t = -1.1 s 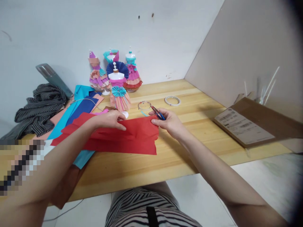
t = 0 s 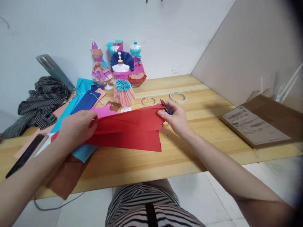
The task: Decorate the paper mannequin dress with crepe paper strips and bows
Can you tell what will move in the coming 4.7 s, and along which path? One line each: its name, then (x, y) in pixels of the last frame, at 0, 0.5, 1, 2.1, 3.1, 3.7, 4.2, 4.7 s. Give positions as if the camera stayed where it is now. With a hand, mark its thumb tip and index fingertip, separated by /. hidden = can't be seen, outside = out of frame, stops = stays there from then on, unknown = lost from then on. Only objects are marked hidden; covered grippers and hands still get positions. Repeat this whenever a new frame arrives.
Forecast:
red crepe paper sheet: (118, 131) (117, 130) (115, 134) (116, 133) (117, 136) (112, 133) (114, 135) (94, 122)
blue thread snips: (167, 108) (165, 111) (168, 108) (147, 114) (154, 114) (157, 112) (159, 115) (160, 115)
left hand: (94, 121)/(94, 122) (97, 121)/(97, 122) (102, 137)/(108, 136) (115, 140)/(114, 130) (121, 126)/(121, 125) (128, 124)/(120, 120) (101, 135)/(105, 128) (66, 118)/(75, 121)
right hand: (158, 112)/(160, 109) (156, 115)/(161, 115) (160, 113)/(160, 110) (151, 117)/(144, 116) (149, 120)/(148, 115) (151, 119)/(151, 115) (152, 123)/(151, 117) unknown

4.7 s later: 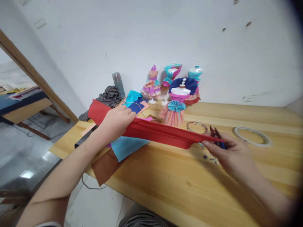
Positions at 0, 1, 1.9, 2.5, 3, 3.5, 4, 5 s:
red crepe paper sheet: (142, 129) (133, 148) (131, 144) stops
blue thread snips: (220, 149) (228, 153) (211, 160) (210, 163) (207, 163) (206, 163) (207, 162) (208, 161)
left hand: (125, 119)/(128, 123) (190, 158)/(197, 161) (191, 141)/(187, 143) (187, 140)/(185, 140) (187, 139)/(185, 140) (188, 140)/(185, 140) (189, 142)/(189, 142) (188, 144)/(190, 145)

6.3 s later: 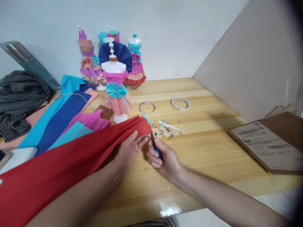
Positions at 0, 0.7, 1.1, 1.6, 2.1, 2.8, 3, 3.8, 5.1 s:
left hand: (139, 131)/(140, 135) (140, 132)/(143, 132) (142, 133)/(144, 132) (143, 134)/(145, 132) (143, 134)/(145, 132) (144, 135)/(146, 133) (144, 135)/(147, 134) (143, 135)/(146, 134) (142, 134)/(144, 131)

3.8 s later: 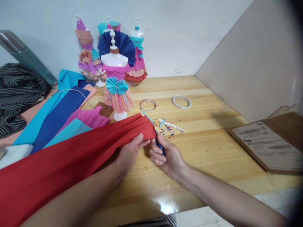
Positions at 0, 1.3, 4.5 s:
left hand: (144, 133)/(146, 133) (142, 132)/(145, 129) (141, 142)/(139, 134)
right hand: (158, 135)/(155, 143) (158, 134)/(153, 143) (158, 130)/(161, 144)

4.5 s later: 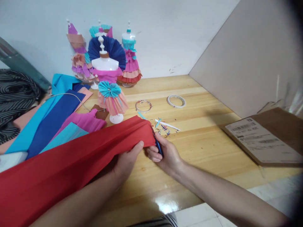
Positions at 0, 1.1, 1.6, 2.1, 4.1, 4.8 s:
red crepe paper sheet: (58, 172) (59, 171) (57, 171) (54, 171) (74, 146) (67, 155)
blue thread snips: (158, 144) (159, 146) (159, 146) (159, 139) (148, 124) (152, 125)
right hand: (153, 131)/(157, 145) (155, 129)/(157, 145) (155, 131)/(158, 147) (160, 131)/(154, 139) (140, 135)/(140, 126) (143, 133)/(150, 133)

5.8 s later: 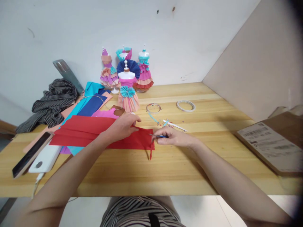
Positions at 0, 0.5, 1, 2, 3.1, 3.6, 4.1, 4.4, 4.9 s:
red crepe paper sheet: (99, 131) (95, 131) (106, 132) (109, 125) (110, 127) (115, 131) (109, 127) (109, 125) (112, 124)
blue thread snips: (160, 136) (169, 127) (155, 115) (156, 95) (153, 102) (154, 97) (148, 98) (148, 102) (149, 103)
left hand: (137, 127)/(138, 124) (130, 135)/(130, 139) (118, 105)/(121, 106) (115, 97)/(118, 96) (127, 105)/(134, 100) (141, 109)/(131, 109) (135, 104)/(129, 102) (134, 103)/(131, 100) (135, 101)/(129, 101)
right hand: (156, 143)/(154, 145) (163, 139)/(157, 132) (142, 125)/(140, 119) (145, 101)/(145, 103) (140, 112)/(144, 113) (140, 106)/(145, 108) (149, 99)/(148, 108) (147, 103)/(150, 112) (147, 104)/(151, 112)

